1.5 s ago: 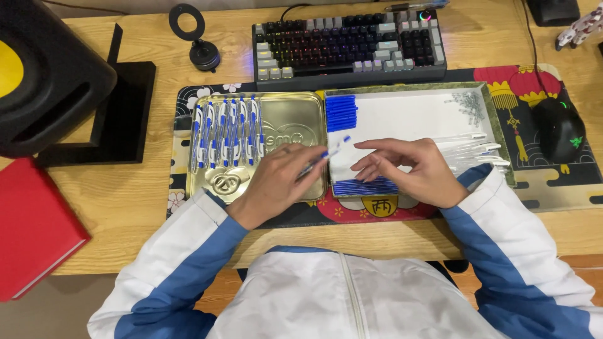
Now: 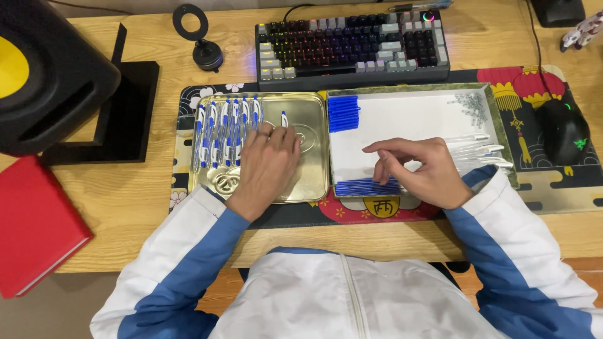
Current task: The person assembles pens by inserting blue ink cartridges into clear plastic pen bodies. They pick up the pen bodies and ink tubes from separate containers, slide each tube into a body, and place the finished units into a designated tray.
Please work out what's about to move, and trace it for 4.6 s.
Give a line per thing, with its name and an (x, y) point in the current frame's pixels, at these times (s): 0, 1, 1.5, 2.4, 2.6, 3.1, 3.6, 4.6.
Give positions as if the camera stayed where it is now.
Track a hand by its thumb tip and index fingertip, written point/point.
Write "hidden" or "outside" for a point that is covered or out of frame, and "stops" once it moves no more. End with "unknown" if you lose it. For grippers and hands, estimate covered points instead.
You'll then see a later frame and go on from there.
assembled blue and white pen: (285, 125) (268, 108) (269, 105) (269, 125) stops
clear pen body with white clip: hidden hidden hidden (464, 136) (469, 119) (485, 101) (476, 104) (405, 151)
left hand: (299, 138)/(294, 129) (266, 144)/(279, 116) (276, 146)/(278, 111) (291, 135)/(290, 112) (291, 134)/(291, 112) (289, 136)/(294, 114) (289, 138)/(292, 117) (304, 151)/(317, 134)
right hand: (382, 155)/(365, 152) (383, 156)/(369, 149) (419, 140)/(416, 125) (451, 141)/(451, 138) (456, 120)/(465, 112) (481, 119)/(496, 115) (476, 116)/(490, 120) (399, 151)/(400, 135)

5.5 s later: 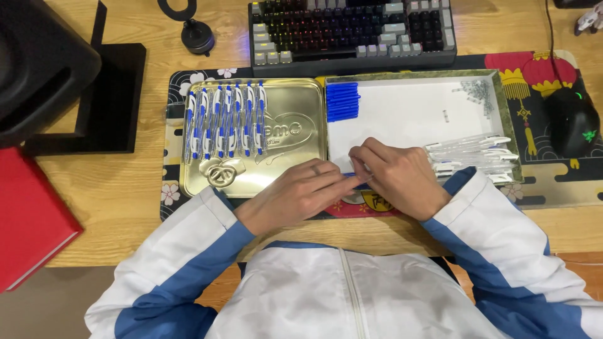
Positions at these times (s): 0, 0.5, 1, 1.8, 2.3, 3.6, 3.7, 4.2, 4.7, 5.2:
clear pen body with white clip: (377, 139) (358, 137) (353, 127) (360, 141) (359, 141) (343, 137) stops
thin blue ink cartridge: hidden hidden hidden hidden hidden (374, 172) (374, 173) (422, 102) (428, 109) (460, 119)
left hand: (351, 193)/(366, 179) (315, 154)/(324, 142) (309, 145)/(313, 132) (313, 153)/(321, 139) (315, 153)/(324, 142) (315, 153)/(325, 144) (315, 153)/(325, 145) (315, 154)/(321, 144) stops
right hand: (355, 163)/(357, 161) (403, 133)/(396, 122) (446, 99)/(448, 94) (404, 139)/(401, 135) (404, 136)/(402, 131) (372, 175)/(369, 168) (375, 174)/(372, 168) (424, 122)/(412, 124) (420, 126)/(424, 127) (447, 121)/(429, 126)

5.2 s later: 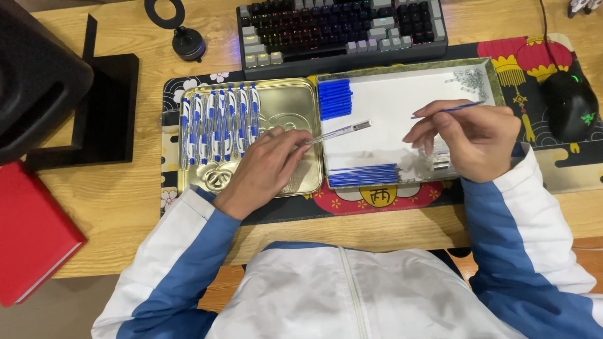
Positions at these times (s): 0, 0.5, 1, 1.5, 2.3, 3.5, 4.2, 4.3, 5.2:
clear pen body with white clip: (336, 134) (337, 135) (337, 135) (339, 136) (339, 136) (340, 132) (340, 134) (340, 133) (324, 127)
thin blue ink cartridge: (449, 109) (437, 118) (423, 105) (443, 104) (437, 105) (333, 135) (333, 137) (333, 135) (318, 129)
blue pen plunger: hidden hidden hidden hidden hidden (333, 116) (339, 129) (341, 139) (381, 131)
left hand: (307, 152)/(310, 140) (307, 151)/(311, 139) (308, 152)/(312, 139) (310, 154)/(313, 141) (309, 154)/(314, 142) (308, 152)/(318, 140) (308, 152)/(317, 140) (306, 152)/(316, 140) (298, 141)/(296, 135)
right hand: (434, 112)/(418, 118) (429, 124)/(405, 126) (424, 110)/(412, 93) (431, 109)/(433, 114) (428, 110)/(424, 112) (353, 137)/(351, 130) (352, 142)/(350, 137) (357, 143)/(352, 139) (383, 136)/(374, 124)

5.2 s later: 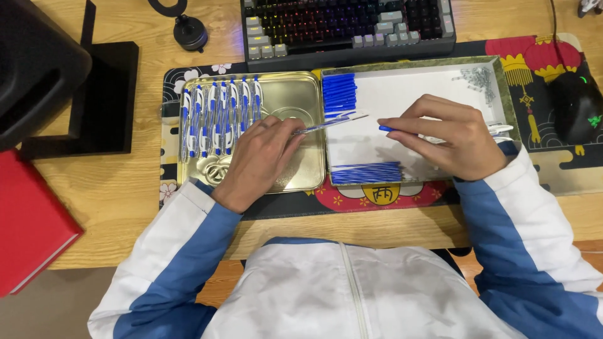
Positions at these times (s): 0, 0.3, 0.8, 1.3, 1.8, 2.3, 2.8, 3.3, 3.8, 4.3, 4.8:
clear pen body with white clip: (330, 123) (335, 127) (337, 130) (338, 135) (343, 139) (353, 152) (343, 159) (353, 152) (355, 148) (354, 151) (332, 144)
thin blue ink cartridge: (323, 125) (328, 129) (329, 131) (331, 135) (335, 139) (343, 151) (336, 155) (344, 151) (346, 148) (345, 151) (325, 142)
blue pen plunger: (389, 129) (400, 125) (387, 129) (379, 137) (377, 139) hidden hidden hidden (387, 149) (391, 152) (363, 156)
left hand: (302, 137)/(301, 131) (304, 139)/(304, 130) (304, 137)/(304, 133) (303, 137)/(303, 130) (310, 143)/(310, 141) (316, 151)/(317, 148) (308, 149)/(319, 145) (313, 150)/(318, 147) (314, 152)/(326, 141) (315, 153)/(325, 145) (301, 139)/(315, 125)
right hand: (391, 135)/(382, 122) (395, 127)/(386, 116) (390, 135)/(380, 126) (388, 139)/(379, 138) (385, 142)/(372, 115) (376, 165)/(357, 151) (375, 175)/(354, 161) (367, 157)/(358, 151) (366, 153)/(356, 144) (364, 154)/(355, 146) (365, 163)/(350, 145)

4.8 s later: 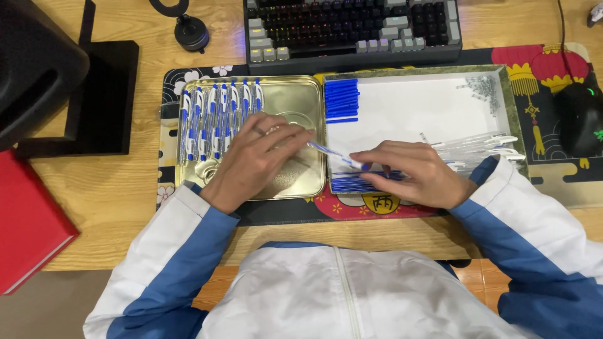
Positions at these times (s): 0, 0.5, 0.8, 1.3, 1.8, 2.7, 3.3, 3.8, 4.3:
clear pen body with white clip: (332, 153) (277, 110) (289, 115) (289, 127) (281, 164) (284, 162) (267, 97) stops
blue pen plunger: (364, 167) (279, 83) (319, 112) (319, 131) (307, 151) (287, 184) hidden hidden hidden
left hand: (301, 147)/(316, 133) (282, 136)/(279, 111) (263, 131)/(284, 115) (270, 131)/(281, 125) (279, 136)/(274, 133) (291, 142)/(288, 137) (277, 136)/(278, 118) (275, 126)/(272, 115) (286, 129)/(274, 118)
right hand: (366, 174)/(350, 156) (376, 160)/(356, 146) (376, 157)/(356, 147) (372, 159)/(355, 158) (373, 163)/(355, 162) (375, 166)/(351, 156) (375, 166)/(351, 158) (374, 168)/(353, 166) (373, 170)/(354, 169)

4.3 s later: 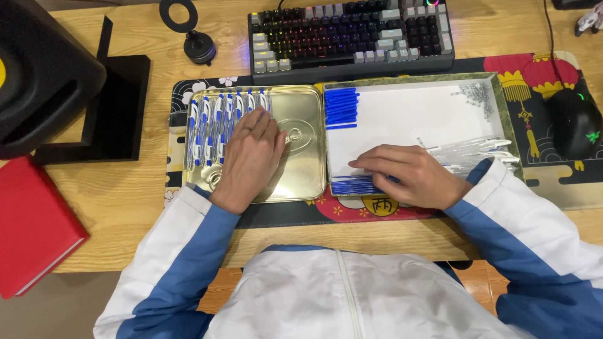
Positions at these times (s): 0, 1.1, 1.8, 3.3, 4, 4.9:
clear pen body with white clip: (269, 104) (269, 105) (301, 137) (286, 125) (270, 113) (270, 119)
blue pen plunger: hidden hidden (301, 173) (300, 154) hidden hidden
left hand: (288, 133)/(276, 123) (291, 134)/(278, 121) (307, 154)/(315, 136) (306, 161)/(303, 143) (289, 151)/(285, 143) (282, 138)/(270, 125)

